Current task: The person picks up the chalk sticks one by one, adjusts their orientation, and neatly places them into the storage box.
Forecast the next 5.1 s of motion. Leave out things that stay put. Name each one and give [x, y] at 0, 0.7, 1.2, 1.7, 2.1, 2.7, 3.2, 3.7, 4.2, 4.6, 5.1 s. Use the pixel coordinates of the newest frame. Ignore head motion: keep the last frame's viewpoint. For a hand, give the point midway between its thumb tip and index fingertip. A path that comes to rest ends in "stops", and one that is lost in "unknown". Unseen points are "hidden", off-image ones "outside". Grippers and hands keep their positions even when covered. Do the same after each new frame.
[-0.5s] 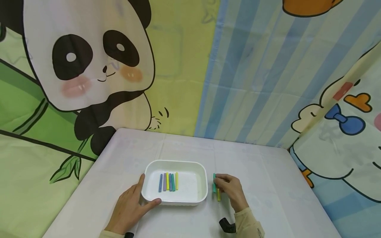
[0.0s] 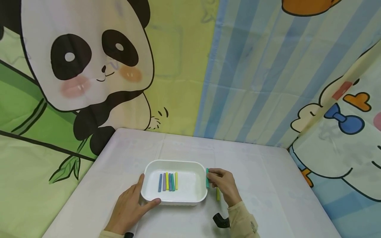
green chalk stick: [207, 178] [194, 172] [187, 173] [183, 174] [182, 177] [180, 180] stops
right hand: [206, 173] [193, 168] [186, 169] [182, 170] [180, 173] [178, 177] [176, 177] [176, 177] [177, 176] [184, 172] [202, 170]

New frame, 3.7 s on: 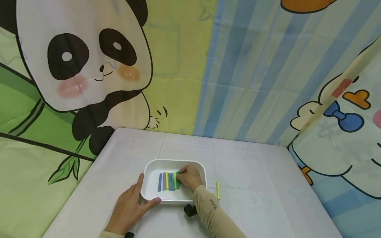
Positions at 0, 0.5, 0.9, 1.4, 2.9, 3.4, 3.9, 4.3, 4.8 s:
yellow chalk stick: [218, 190] [218, 190] [218, 190] hidden [217, 191] [217, 191] [218, 190] [218, 188] [215, 179]
right hand: [176, 177] [177, 175] [183, 172] [202, 169] [217, 187] [217, 189] [217, 188] [217, 184] [213, 175]

